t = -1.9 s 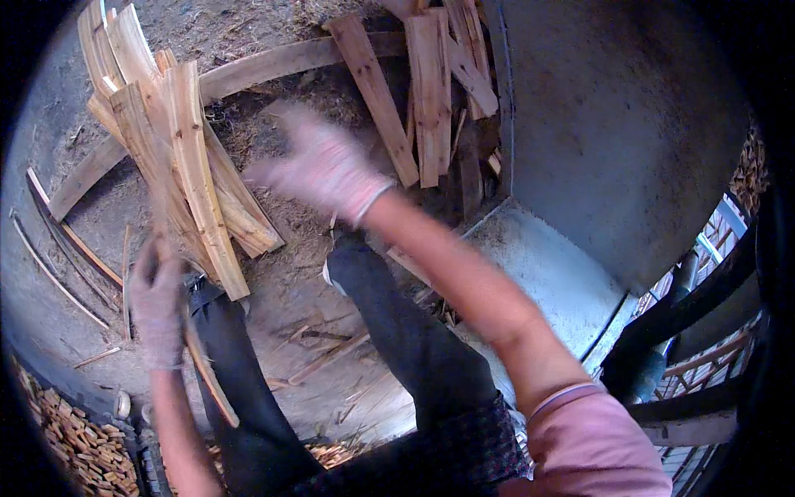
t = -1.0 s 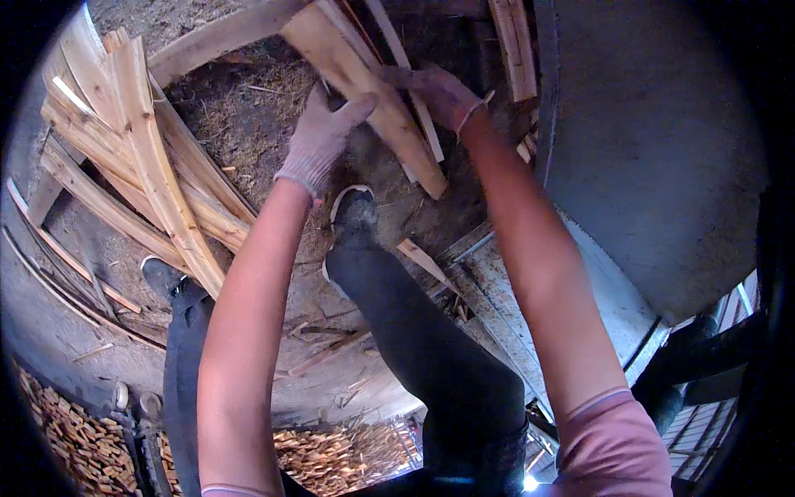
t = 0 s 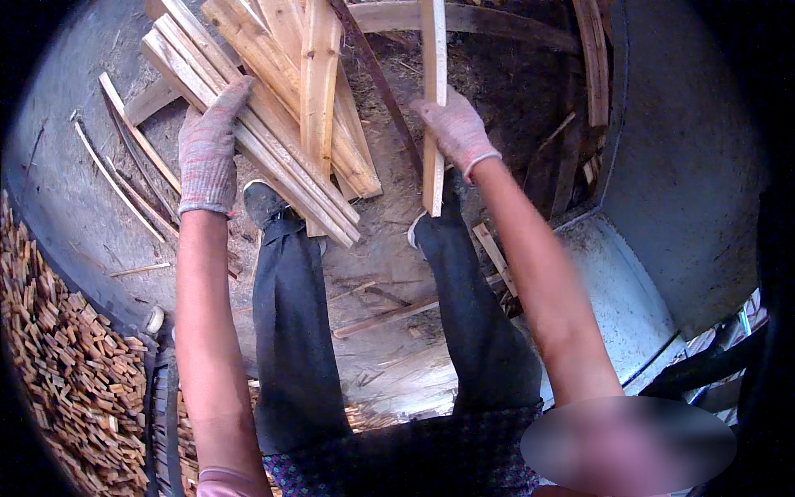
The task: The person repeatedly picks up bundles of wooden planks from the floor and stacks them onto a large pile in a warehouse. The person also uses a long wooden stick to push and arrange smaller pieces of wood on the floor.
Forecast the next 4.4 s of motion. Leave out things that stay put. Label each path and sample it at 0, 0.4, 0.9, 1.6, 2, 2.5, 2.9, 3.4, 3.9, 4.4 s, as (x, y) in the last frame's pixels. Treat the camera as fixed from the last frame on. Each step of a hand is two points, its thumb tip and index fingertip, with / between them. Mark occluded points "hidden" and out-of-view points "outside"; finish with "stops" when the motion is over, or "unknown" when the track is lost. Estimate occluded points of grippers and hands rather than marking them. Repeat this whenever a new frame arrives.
bundle of pale wooden planks: (304, 87) (304, 87) (304, 87) (285, 120) (293, 125) (298, 145) (345, 246) (376, 324) (343, 252) (311, 428)
small bunch of wooden planks: (248, 124) (252, 115) (242, 114) (257, 133) (267, 134) (266, 158) (319, 273) (362, 364) (316, 249) (289, 426)
white-edged wooden plank: (434, 99) (292, 109) (284, 110) (304, 120) (299, 126) (289, 146) (319, 207) (383, 324) (346, 229) (308, 422)
left hand: (246, 82)/(236, 84) (243, 76)/(215, 80) (318, 181)/(277, 135) (218, 123)/(232, 119) (222, 132)/(264, 119) (239, 136)/(266, 132) (284, 262)/(321, 232) (338, 353)/(367, 331) (298, 245)/(346, 234) (318, 486)/(312, 398)
right hand: (417, 106)/(427, 99) (318, 160)/(361, 109) (357, 83)/(375, 88) (327, 88)/(333, 85) (309, 115)/(316, 106) (300, 149)/(315, 128) (354, 268)/(366, 225) (399, 358)/(418, 316) (327, 199)/(339, 208) (326, 483)/(336, 403)

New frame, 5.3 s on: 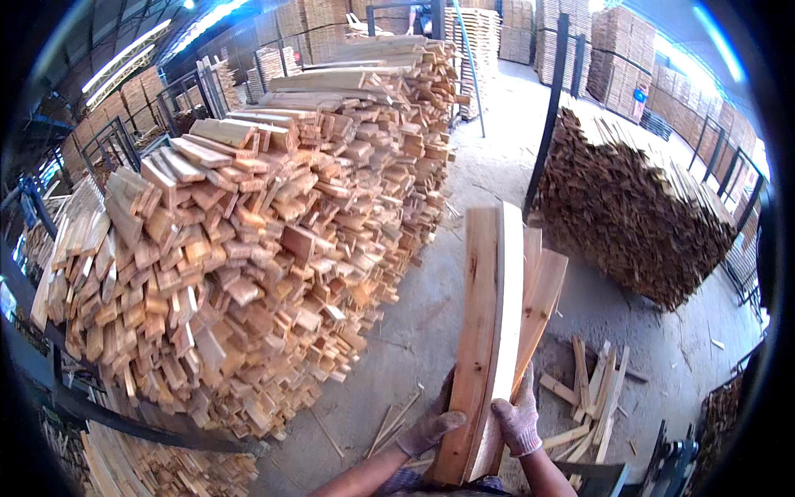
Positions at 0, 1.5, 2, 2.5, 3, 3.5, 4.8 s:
bundle of pale wooden planks: (497, 342) (335, 53) (324, 71) hidden hidden hidden hidden
left hand: (465, 417)/(455, 371) (345, 133)/(312, 116) (343, 148)/(309, 124) (362, 160)/(348, 139) (457, 255)/(459, 248) (433, 293)/(426, 293) (584, 292)/(579, 293)
right hand: (491, 401)/(526, 360) (373, 72)/(370, 46) (334, 94)/(339, 65) (358, 144)/(367, 113) (546, 428)/(545, 445) (477, 406)/(465, 415) (593, 370)/(592, 386)

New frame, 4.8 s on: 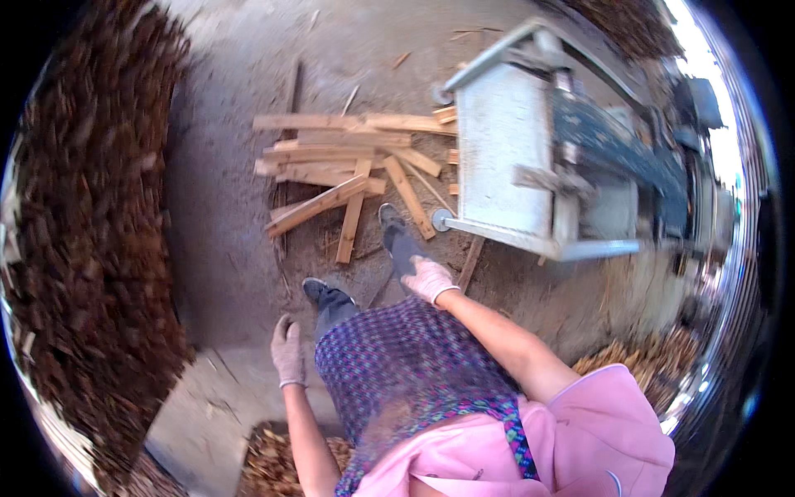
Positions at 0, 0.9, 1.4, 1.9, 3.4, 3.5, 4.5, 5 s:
bundle of wide wooden planks: (329, 162) (324, 205) (322, 210) (316, 213) (305, 217) (305, 216) (300, 224) (310, 229)
knotty wooden plank: hidden hidden hidden hidden (333, 140) (333, 140) (283, 210) (289, 238)
orange-toned wooden plank: hidden hidden hidden hidden hidden hidden (386, 179) (317, 214)
left hand: (295, 324)/(288, 316) (327, 246)/(336, 249) (308, 227)/(312, 225) (315, 243)/(301, 228) (295, 246)/(297, 250) (296, 245)/(298, 248) (299, 255)/(308, 253) (320, 259)/(310, 251)
right hand: (405, 278)/(415, 261) (389, 208)/(401, 196) (304, 150)/(315, 132) (301, 182)/(313, 174) (355, 192)/(356, 177) (349, 196)/(348, 181) (319, 224)/(319, 209) (350, 192)/(331, 177)

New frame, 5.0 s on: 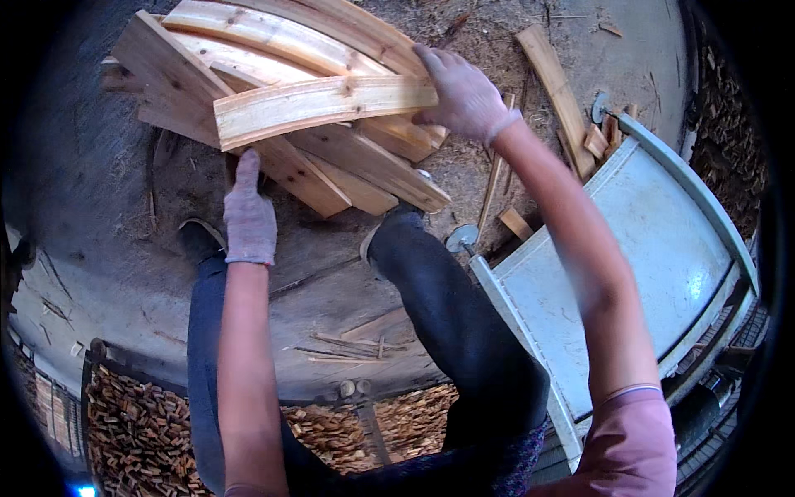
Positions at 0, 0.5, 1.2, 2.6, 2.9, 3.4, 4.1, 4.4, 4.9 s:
bundle of wide wooden planks: (280, 124) (281, 113) (280, 126) (212, 441) hidden hidden hidden hidden hidden
knotty wooden plank: (217, 112) (235, 123) (250, 139) (141, 405) hidden hidden hidden hidden hidden
orange-toned wooden plank: (325, 102) (402, 52) (331, 83) (145, 482) hidden hidden hidden hidden hidden
left hand: (258, 185)/(249, 155) (236, 145)/(257, 132) (250, 161)/(269, 144) (158, 427)/(186, 374) outside unknown
right hand: (425, 108)/(420, 49) (356, 5)/(363, 2) (348, 20)/(331, 44) (348, 439)/(351, 415) outside unknown

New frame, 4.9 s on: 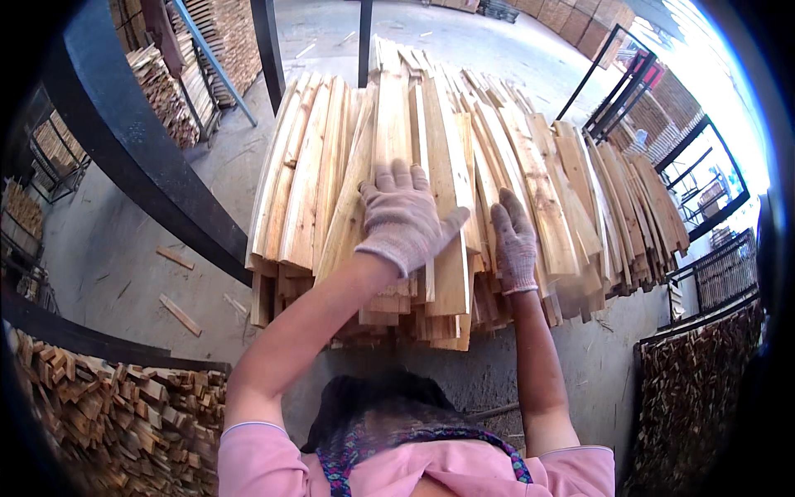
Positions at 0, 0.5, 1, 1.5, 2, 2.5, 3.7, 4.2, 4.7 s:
bundle of wide wooden planks: (410, 199) (416, 190) (413, 169) (443, 170) (486, 201) (486, 201) hidden hidden hidden
left hand: (469, 215)/(420, 162) (373, 274)/(338, 226) (410, 279)/(386, 234) (374, 257)/(368, 223) (452, 309)/(452, 266) (555, 389)/(559, 371) (636, 381)/(636, 379) (615, 377)/(610, 375) (636, 409)/(634, 407)
right hand: (503, 207)/(509, 192) (500, 217)/(505, 201) (503, 225)/(505, 209) (476, 216)/(487, 206) (457, 259)/(471, 247) (512, 464)/(502, 472) (566, 439)/(550, 444) (596, 464)/(592, 464) (607, 486)/(597, 487)

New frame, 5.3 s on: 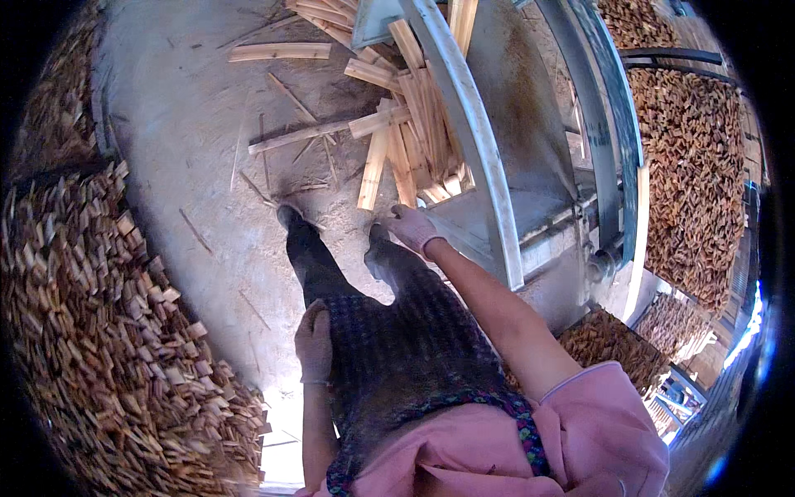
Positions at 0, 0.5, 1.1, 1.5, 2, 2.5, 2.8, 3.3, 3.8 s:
bunch of light wooden planks: (429, 124) (429, 124) (448, 145) (429, 150) (317, 172) (289, 183) (296, 173) (288, 173) (288, 173)
wide plank with dark band: (379, 121) (379, 121) (379, 121) (379, 121) (379, 121) (379, 121) (379, 121) (392, 146) (384, 173)
left hand: (324, 313)/(320, 305) (325, 257)/(326, 254) (416, 129)/(405, 116) (418, 105)/(411, 108) (302, 162)/(306, 160) (272, 152)/(276, 150) (314, 149)/(298, 138) (385, 166)/(373, 154) (381, 197)/(364, 184)
right hand: (387, 221)/(396, 215) (400, 185)/(413, 187) (466, 109)/(466, 113) (449, 120)/(446, 120) (345, 147)/(340, 139) (303, 157)/(317, 153) (402, 158)/(415, 165) (400, 157)/(413, 159) (423, 117)/(434, 122)

